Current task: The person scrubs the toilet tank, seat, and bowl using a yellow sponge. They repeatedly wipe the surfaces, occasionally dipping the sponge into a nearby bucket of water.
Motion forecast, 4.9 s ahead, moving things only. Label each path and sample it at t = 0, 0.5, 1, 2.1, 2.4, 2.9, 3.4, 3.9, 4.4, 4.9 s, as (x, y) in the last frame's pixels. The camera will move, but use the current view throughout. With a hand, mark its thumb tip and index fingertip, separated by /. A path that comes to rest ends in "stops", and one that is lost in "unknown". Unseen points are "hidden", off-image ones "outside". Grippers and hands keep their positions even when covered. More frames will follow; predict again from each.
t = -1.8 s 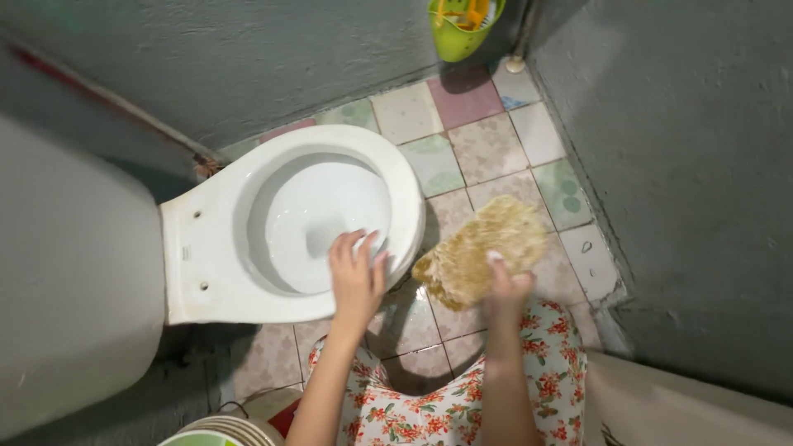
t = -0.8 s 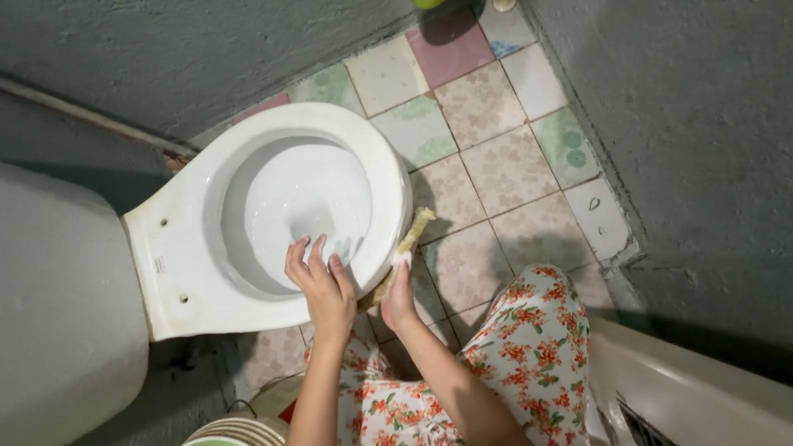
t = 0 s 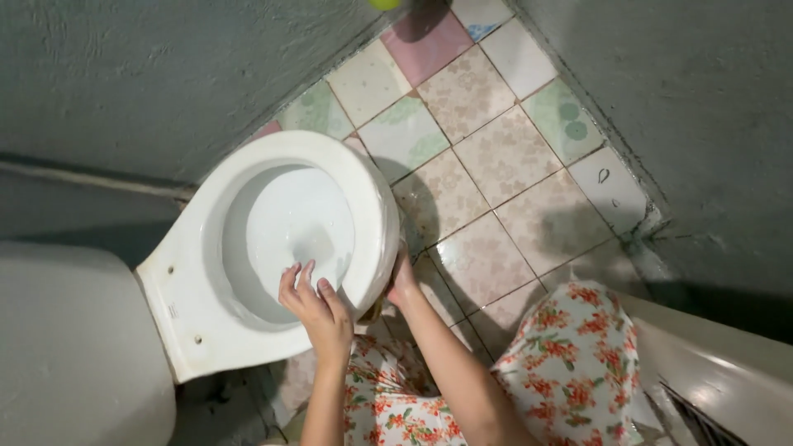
yellow sponge: (372, 312) (385, 263) (398, 216) (386, 274) (383, 289) (389, 254) (396, 214) (392, 234) (393, 209) (386, 256)
left hand: (323, 280)/(312, 263) (331, 269)/(322, 249) (334, 259)/(329, 240) (335, 264)/(323, 243) (330, 268)/(318, 246) (343, 270)/(332, 252) (352, 267)/(347, 245) (351, 266)/(347, 244) (353, 277)/(356, 248) (350, 270)/(352, 243)
right hand: (393, 236)/(373, 236) (372, 235)/(359, 228) (403, 233)/(379, 227) (377, 245)/(380, 233) (378, 238)/(387, 222) (398, 230)/(388, 228) (405, 216)/(388, 215) (400, 230)/(397, 218) (400, 219)/(383, 214) (390, 238)/(375, 234)

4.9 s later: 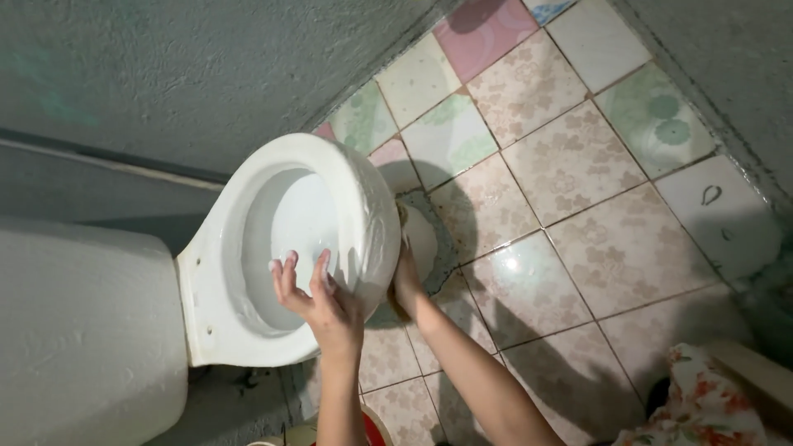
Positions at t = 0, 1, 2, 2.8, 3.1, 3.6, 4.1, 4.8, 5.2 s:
yellow sponge: (398, 260) hidden (403, 278) (408, 234) (400, 187) (382, 179) (382, 191) (384, 288) (417, 221)
left hand: (324, 281)/(325, 253) (322, 281)/(325, 252) (318, 285)/(324, 250) (312, 281)/(317, 259) (287, 285)/(288, 270) (315, 301)/(321, 280) (301, 306)/(303, 285) (226, 333)/(218, 320) (221, 333)/(214, 319)
right hand: (402, 240)/(390, 233) (389, 243)/(402, 228) (393, 268)/(409, 262) (402, 247)/(401, 235) (400, 237)/(402, 220) (385, 230)/(379, 216) (388, 241)/(386, 220) (362, 310)/(365, 287) (396, 261)/(419, 226)

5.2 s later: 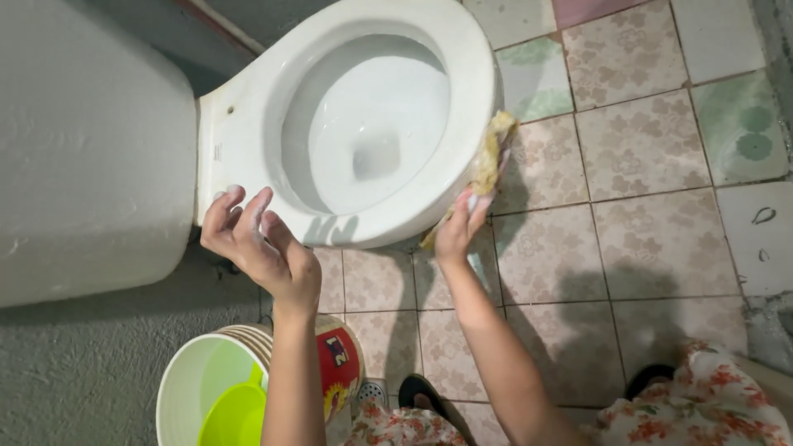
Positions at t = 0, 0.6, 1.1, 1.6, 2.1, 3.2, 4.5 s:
yellow sponge: (486, 167) (481, 147) (468, 149) (467, 171) (447, 209) hidden (373, 223)
left hand: (267, 216)/(269, 195) (274, 229)/(276, 203) (316, 211)/(318, 193) (336, 208)/(335, 190) (331, 214)/(334, 191) (329, 218)/(334, 194) (299, 134)/(260, 121)
right hand: (451, 204)/(485, 174) (469, 170)/(487, 157) (456, 185)/(467, 163) (456, 206)/(468, 187) (446, 220)/(453, 205) (441, 201)/(428, 192) (398, 247)/(365, 243)

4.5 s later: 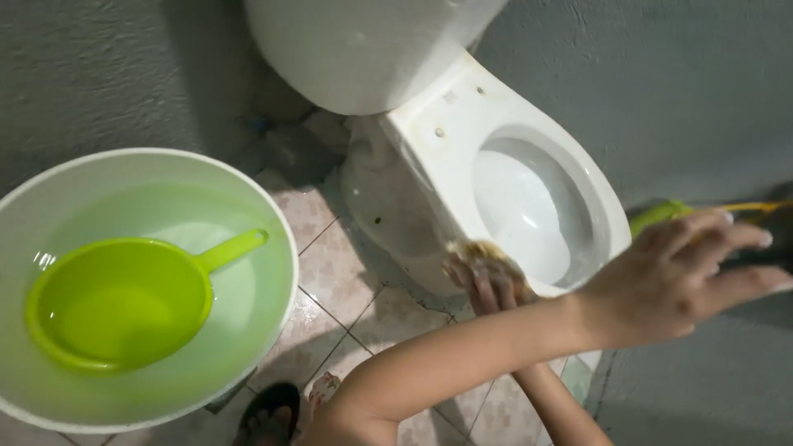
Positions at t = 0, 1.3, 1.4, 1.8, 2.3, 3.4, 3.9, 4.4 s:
yellow sponge: (483, 261) (503, 271) (532, 294) (494, 270) (546, 313) (586, 309) (552, 313) (526, 305)
left hand: (713, 262)/(785, 272) (577, 155)/(592, 138) (568, 148)/(583, 130) (581, 142)/(599, 127) (566, 132)/(582, 117) (606, 213)/(624, 200) (584, 276)/(604, 262) (589, 286)/(614, 276)
right hand: (472, 292)/(462, 264) (463, 279)/(449, 255) (486, 285)/(470, 262) (469, 265)/(459, 247) (502, 270)/(497, 248) (587, 313)/(622, 304) (574, 315)/(564, 297) (564, 308)/(556, 288)

